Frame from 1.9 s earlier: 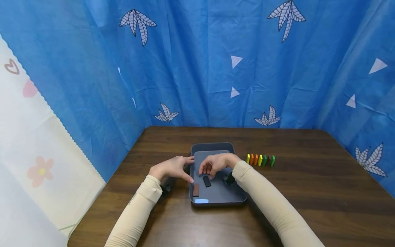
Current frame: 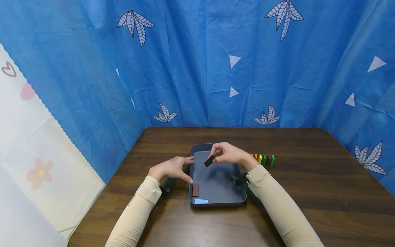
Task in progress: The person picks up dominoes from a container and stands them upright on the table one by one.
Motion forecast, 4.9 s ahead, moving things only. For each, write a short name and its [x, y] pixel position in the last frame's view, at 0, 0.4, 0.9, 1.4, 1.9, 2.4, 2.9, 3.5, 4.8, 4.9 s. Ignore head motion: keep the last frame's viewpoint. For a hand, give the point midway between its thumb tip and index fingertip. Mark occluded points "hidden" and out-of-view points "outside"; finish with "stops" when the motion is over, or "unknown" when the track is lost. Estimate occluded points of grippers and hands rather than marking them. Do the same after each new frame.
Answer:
black domino: [209, 161] [218, 156] [236, 146] [260, 141] [278, 143] [279, 154] [277, 159] stops
right hand: [212, 161] [220, 154] [239, 143] [263, 139] [282, 142] [281, 151] [278, 157] [277, 159] [282, 151] [281, 148]

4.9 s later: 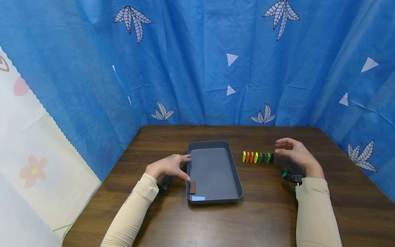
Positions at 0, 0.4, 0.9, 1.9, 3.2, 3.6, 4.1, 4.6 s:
right hand: [276, 147] [260, 139] [224, 145] [194, 172] [194, 187] stops

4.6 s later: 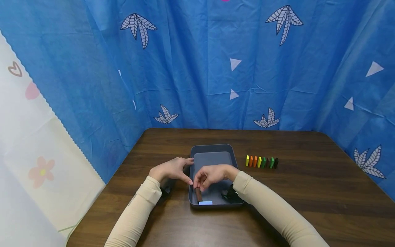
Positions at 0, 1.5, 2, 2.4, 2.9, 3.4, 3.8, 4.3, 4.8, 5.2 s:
brown domino: [199, 194] [199, 192] [206, 174] [214, 165] [229, 157] [254, 145] [270, 143] [284, 143] [284, 150] [283, 157]
right hand: [197, 192] [198, 189] [207, 173] [215, 163] [231, 154] [258, 143] [274, 140] [290, 140] [288, 148] [288, 154]

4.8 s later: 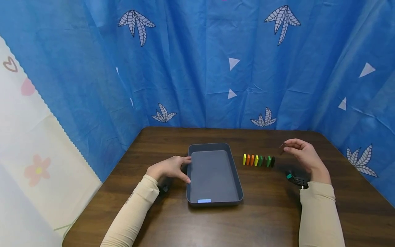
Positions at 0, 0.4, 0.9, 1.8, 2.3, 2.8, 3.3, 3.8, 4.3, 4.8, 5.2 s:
brown domino: [281, 148] [281, 155] [279, 158] [276, 161] stops
right hand: [285, 147] [285, 153] [283, 156] [279, 160] [278, 161] [278, 161] [279, 161] [282, 149] [265, 140] [230, 151] [206, 163]

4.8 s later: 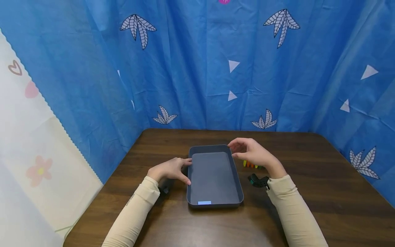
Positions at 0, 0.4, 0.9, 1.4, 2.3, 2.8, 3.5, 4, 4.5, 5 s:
light blue domino: [204, 202] [204, 202] [204, 202] [204, 202] [204, 202] [205, 202] [211, 201] [211, 199] [210, 189] [213, 182]
right hand: [230, 152] [206, 165] [198, 180] [199, 191] [202, 203] [204, 205] [206, 204] [206, 201] [206, 189] [209, 181]

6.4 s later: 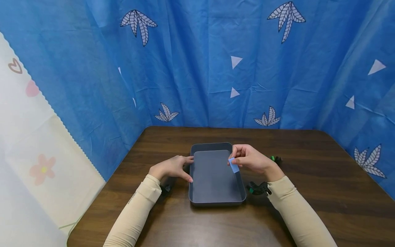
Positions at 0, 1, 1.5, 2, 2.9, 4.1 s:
light blue domino: [234, 165] [253, 159] [266, 156] [278, 153] [290, 151] [291, 153]
right hand: [233, 162] [253, 155] [268, 154] [283, 150] [294, 148] [294, 150]

